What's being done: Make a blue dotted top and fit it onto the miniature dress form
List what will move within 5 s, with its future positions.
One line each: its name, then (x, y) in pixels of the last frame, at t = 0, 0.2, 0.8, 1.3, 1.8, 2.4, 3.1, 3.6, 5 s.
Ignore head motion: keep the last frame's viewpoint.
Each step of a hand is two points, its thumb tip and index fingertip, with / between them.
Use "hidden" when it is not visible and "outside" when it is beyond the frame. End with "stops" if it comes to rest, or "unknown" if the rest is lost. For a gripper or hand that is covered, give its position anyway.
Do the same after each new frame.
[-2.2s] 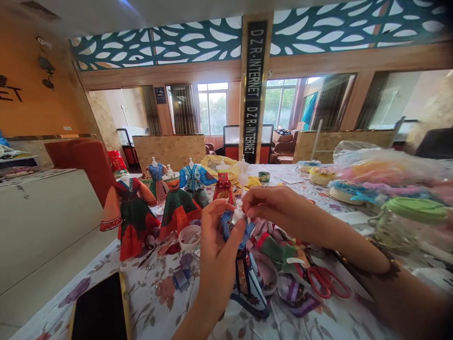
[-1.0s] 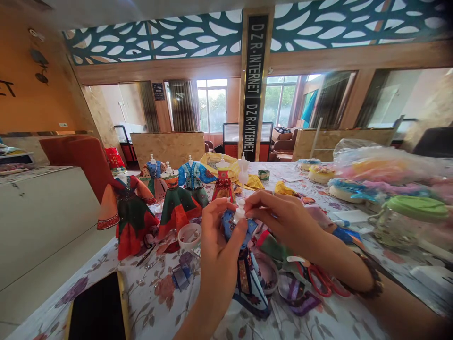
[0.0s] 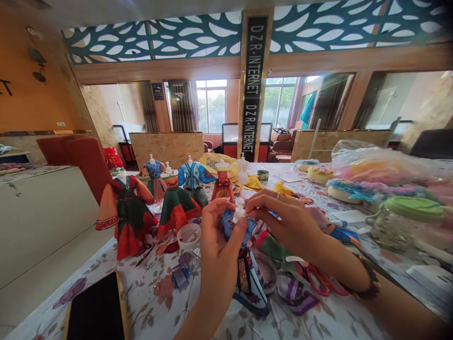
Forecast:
miniature dress form with blue dotted top and floral skirt: (243, 255) (243, 255) (243, 256) (243, 255) (244, 255) (243, 258) (241, 258) (242, 261) (245, 266)
left hand: (241, 215)/(230, 203) (240, 215)/(230, 203) (241, 215)/(231, 203) (242, 215)/(232, 203) (242, 215)/(232, 204) (241, 216)/(229, 204) (240, 216)/(228, 205) (241, 219)/(227, 205) (248, 223)/(226, 194)
right hand: (251, 210)/(246, 215) (250, 209)/(246, 215) (252, 208)/(247, 217) (254, 208)/(247, 217) (258, 212)/(246, 219) (250, 211)/(246, 218) (245, 215)/(244, 220) (245, 214)/(245, 220) (233, 183)/(234, 189)

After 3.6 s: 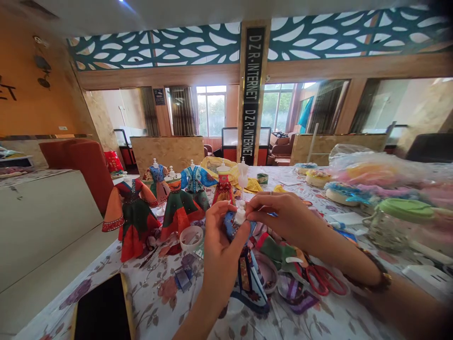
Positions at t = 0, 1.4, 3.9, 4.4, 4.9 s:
miniature dress form with blue dotted top and floral skirt: (245, 257) (248, 261) (257, 292) (258, 287) (258, 285)
left hand: (244, 218)/(231, 206) (250, 222)/(230, 196) (241, 289)/(240, 206) (241, 279)/(239, 207) (242, 278)/(241, 210)
right hand: (247, 214)/(247, 219) (236, 186)/(237, 191) (260, 241)/(263, 259) (265, 242)/(257, 248) (263, 239)/(257, 243)

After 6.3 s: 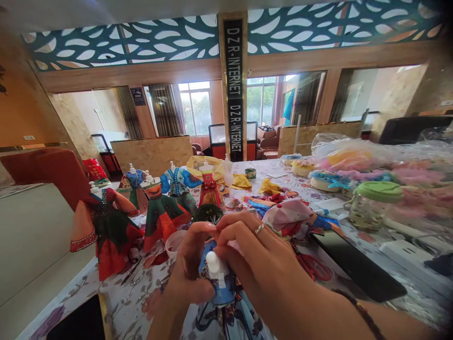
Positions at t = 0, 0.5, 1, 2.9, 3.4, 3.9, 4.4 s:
miniature dress form with blue dotted top and floral skirt: (224, 296) (225, 290) (225, 286) (223, 273) (223, 273) (224, 270) (225, 274)
left hand: (215, 291)/(214, 231) (213, 283)/(209, 239) (216, 282)/(211, 249) (207, 263)/(209, 248) unknown
right hand: (227, 242)/(218, 254) (225, 235)/(217, 245) (223, 234)/(218, 242) (222, 222)/(221, 236) (221, 224)/(220, 227) (225, 220)/(219, 231) (230, 222)/(218, 233)

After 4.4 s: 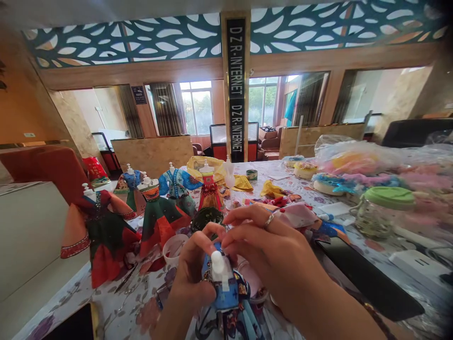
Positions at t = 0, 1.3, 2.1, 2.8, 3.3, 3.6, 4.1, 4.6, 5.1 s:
miniature dress form with blue dotted top and floral skirt: (228, 299) (233, 290) (232, 287) (232, 284) (231, 284) (231, 287) (222, 276) (217, 268) (218, 267)
left hand: (220, 293)/(213, 257) (221, 272)/(218, 241) (227, 277)/(214, 245) (228, 271)/(213, 250) (223, 271)/(208, 242) (215, 282)/(200, 251) (120, 326)/(125, 310) outside outside
right hand: (233, 235)/(220, 249) (237, 228)/(221, 241) (231, 221)/(222, 234) (232, 224)/(223, 238) (221, 216)/(217, 226) (214, 225)/(219, 232) (204, 211)/(203, 223) (202, 214)/(199, 218) (247, 244)/(240, 230)

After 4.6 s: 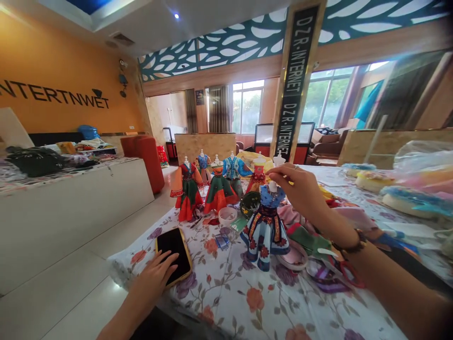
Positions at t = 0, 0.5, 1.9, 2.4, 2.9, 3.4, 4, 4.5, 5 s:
left hand: (175, 265)/(178, 254) (173, 285)/(180, 271) (171, 284)/(177, 274) (167, 275)/(169, 265) (208, 280)/(212, 275) (229, 246)/(233, 248) (229, 244)/(233, 248) (231, 246)/(235, 248) (248, 245)/(247, 245)
right hand: (271, 174)/(266, 177) (301, 195)/(296, 188) (288, 249)/(285, 243) (280, 256)/(280, 244) (275, 265)/(273, 248) (274, 267)/(270, 253) (274, 267)/(270, 254) (276, 267)/(272, 254) (290, 252)/(300, 237)

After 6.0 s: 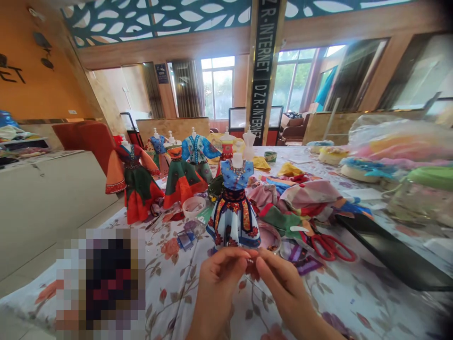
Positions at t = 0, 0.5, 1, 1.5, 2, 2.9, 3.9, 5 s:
left hand: (249, 258)/(250, 258) (249, 254)/(258, 255) (244, 257)/(254, 257) (242, 268)/(253, 265) (227, 277)/(242, 269) (151, 250)/(156, 255) (150, 251)/(155, 251) (243, 255)/(245, 249)
right hand: (257, 261)/(252, 277) (258, 257)/(253, 265) (261, 257)/(257, 262) (259, 259)/(253, 263) (258, 261)/(254, 265) (255, 258)/(251, 264) (252, 258)/(249, 260) (252, 248)/(244, 256)

